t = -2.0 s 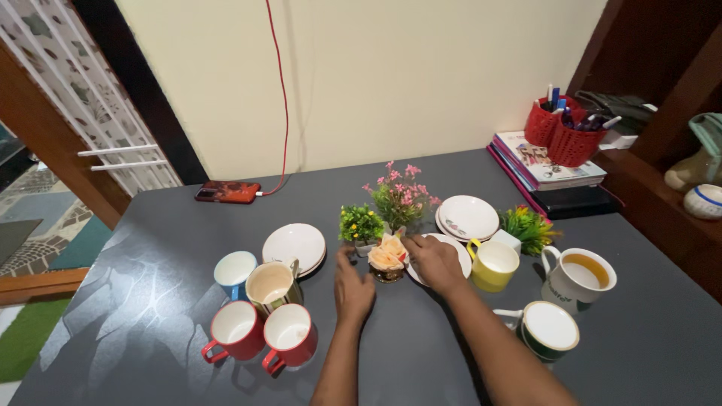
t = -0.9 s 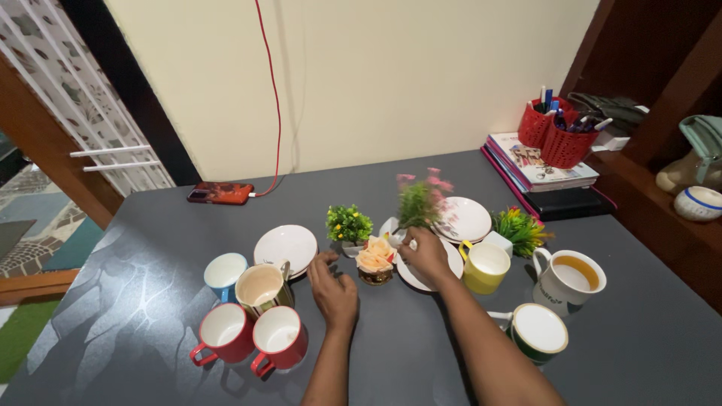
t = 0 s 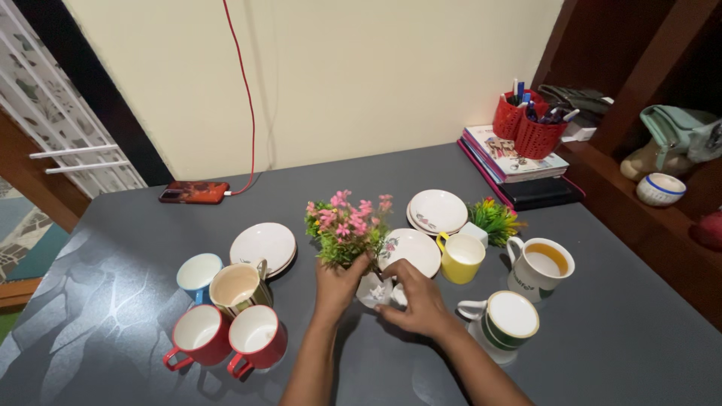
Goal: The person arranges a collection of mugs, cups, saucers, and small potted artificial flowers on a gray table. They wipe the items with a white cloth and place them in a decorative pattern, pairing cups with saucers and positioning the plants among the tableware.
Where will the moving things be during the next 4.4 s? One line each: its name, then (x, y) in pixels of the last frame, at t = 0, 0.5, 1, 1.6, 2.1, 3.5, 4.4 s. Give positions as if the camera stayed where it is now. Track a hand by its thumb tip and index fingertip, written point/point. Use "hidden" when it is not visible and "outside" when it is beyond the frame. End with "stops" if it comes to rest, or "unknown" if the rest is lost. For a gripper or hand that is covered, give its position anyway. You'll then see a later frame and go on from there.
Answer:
pink flower plant in white pot: (355, 242) (357, 246) (366, 253) (370, 256) (376, 260) (380, 267) (387, 287)
left hand: (369, 253)/(364, 243) (376, 261)/(366, 254) (382, 270)/(368, 256) (379, 272)/(367, 254) (383, 275)/(371, 257) (378, 279)/(373, 259) (371, 281)/(371, 271)
right hand: (380, 308)/(385, 276) (388, 308)/(394, 284) (388, 309)/(395, 282) (387, 310)/(394, 280) (386, 311)/(383, 294) (383, 310)/(384, 284) (380, 314)/(382, 291)

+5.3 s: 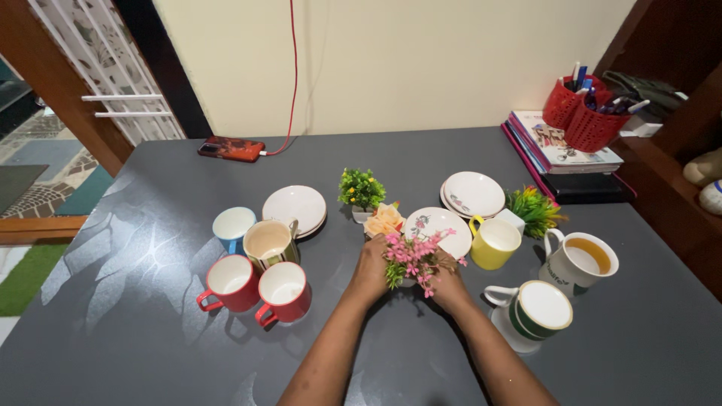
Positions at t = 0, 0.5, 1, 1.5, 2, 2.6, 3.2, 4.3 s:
pink flower plant in white pot: (415, 259) (413, 258) (417, 248) (429, 244) (426, 245) (431, 251) (427, 254) (428, 264)
left hand: (404, 254)/(407, 240) (410, 258)/(410, 241) (415, 286)/(408, 236) (423, 285)/(401, 238) (423, 266)/(414, 244) (414, 261)/(419, 248) (413, 264)/(420, 248) (423, 269)/(427, 255)
right hand: (419, 265)/(412, 259) (423, 260)/(423, 240) (421, 269)/(428, 248) (431, 265)/(434, 252) (435, 264)/(438, 256) (434, 271)/(430, 266) (432, 269)/(432, 262) (430, 271)/(427, 260)

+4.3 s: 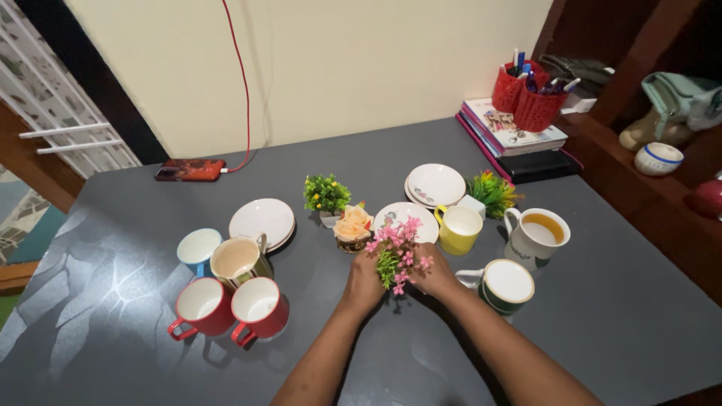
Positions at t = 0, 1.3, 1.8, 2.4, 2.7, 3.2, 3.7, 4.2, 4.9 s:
pink flower plant in white pot: (398, 257) (399, 189) (364, 170) (364, 177) stops
yellow cup: (459, 229) (459, 229) (459, 229) (459, 229) (459, 229) (463, 230) (460, 212) (448, 226) (432, 226)
white floral saucer: (406, 226) (406, 226) (406, 226) (406, 226) (406, 226) (415, 230) (431, 241) stops
left hand: (394, 263)/(395, 249) (357, 271)/(358, 265) (332, 257)/(338, 254) (359, 261)/(365, 254) (405, 265)/(411, 243) (421, 265)/(426, 245) (441, 273)/(451, 255) (407, 252)/(395, 242) (408, 250)/(398, 233)
right hand: (401, 264)/(397, 254) (383, 232)/(407, 214) (365, 203)/(382, 182) (399, 222)/(408, 208) (463, 249)/(459, 241) (478, 240)/(472, 230) (482, 223)/(475, 211) (473, 230)/(466, 224) (455, 232)/(450, 225)

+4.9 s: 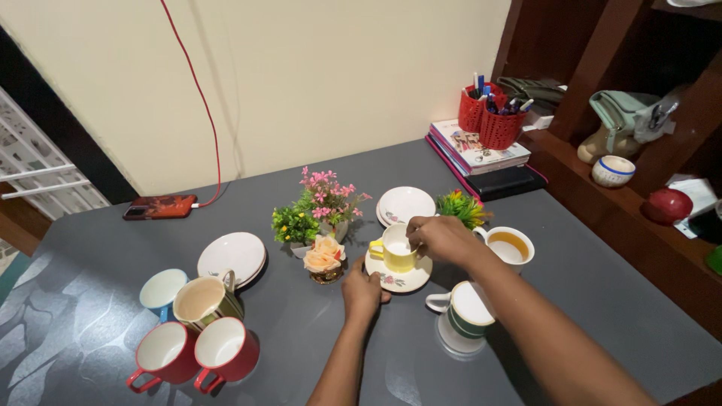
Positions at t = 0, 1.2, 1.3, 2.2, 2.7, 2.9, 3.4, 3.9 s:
green and white mug: (470, 310) (470, 310) (470, 310) (474, 310) (452, 306) (445, 306) (461, 283) (461, 283)
small white cloth: hidden (519, 315) (522, 316) (516, 322) (487, 322) (476, 317) hidden hidden
left hand: (377, 274)/(367, 257) (381, 259)/(368, 235) (389, 268)/(374, 243) (401, 271)/(383, 229) (395, 234)/(400, 221) (401, 211)/(400, 201) (398, 196)/(389, 189) (404, 196)/(386, 188)
right hand: (420, 254)/(415, 246) (523, 286)/(512, 277) (525, 286)/(513, 279) (495, 339)/(489, 297) (465, 345)/(454, 297) (457, 349)/(444, 285) (446, 310)/(451, 268) (452, 305)/(457, 275)

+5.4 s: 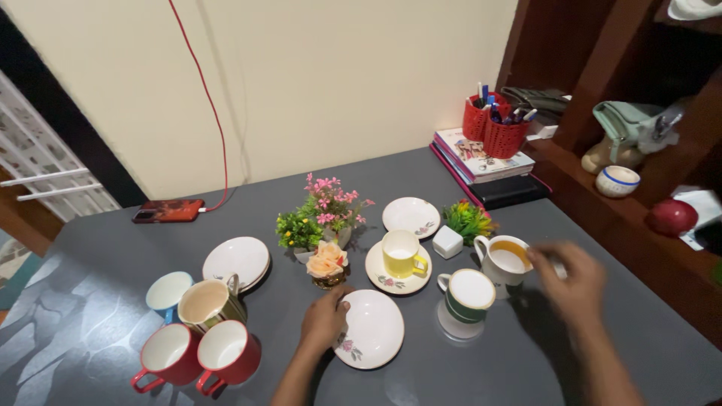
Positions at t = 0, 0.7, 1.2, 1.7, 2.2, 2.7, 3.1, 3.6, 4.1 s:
multicolored flower plant in white pot: (461, 228) (457, 229) (355, 222) (278, 276) (284, 267) (283, 263) (283, 254) (281, 261) (279, 261)
left hand: (347, 305)/(349, 293) (348, 297)/(344, 288) (372, 291)/(321, 250) (304, 292)/(289, 279) (299, 292)/(277, 281) (304, 293)/(271, 276) (297, 279)/(275, 265) stops
right hand: (527, 256)/(531, 248) (463, 222)/(467, 204) (375, 235)/(358, 225) (314, 300)/(295, 285) (363, 340)/(374, 298) (357, 331)/(365, 308) (360, 252)/(359, 241) (336, 244)/(348, 233) (331, 240)/(347, 226)

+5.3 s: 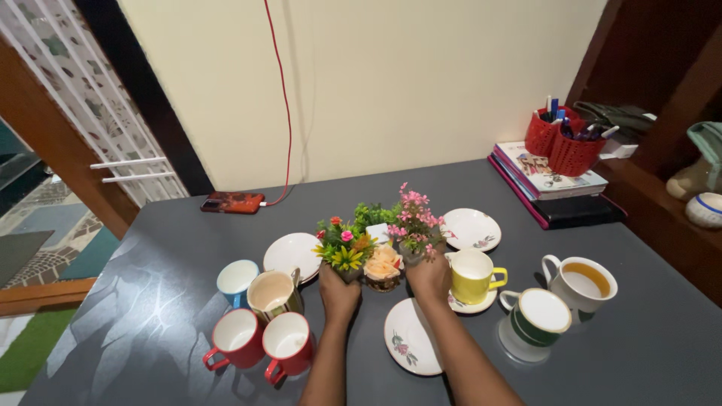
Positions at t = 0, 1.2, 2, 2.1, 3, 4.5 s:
green plant with yellow buds in white pot: (376, 222) (390, 226) (391, 222) (389, 222) (378, 224) (378, 224)
red mug with white interior: (288, 344) (288, 344) (288, 344) (288, 344) (296, 337) (426, 327)
left hand: (353, 279)/(334, 258) (372, 241)/(371, 224) (371, 210)/(371, 212) (367, 206)/(367, 209) (316, 362)/(294, 320) (399, 308)/(396, 306)
right hand: (407, 253)/(436, 242) (412, 319)/(419, 315) (422, 312)/(430, 310) (430, 307)/(435, 306) (442, 313)/(452, 306) (460, 311)/(465, 312)

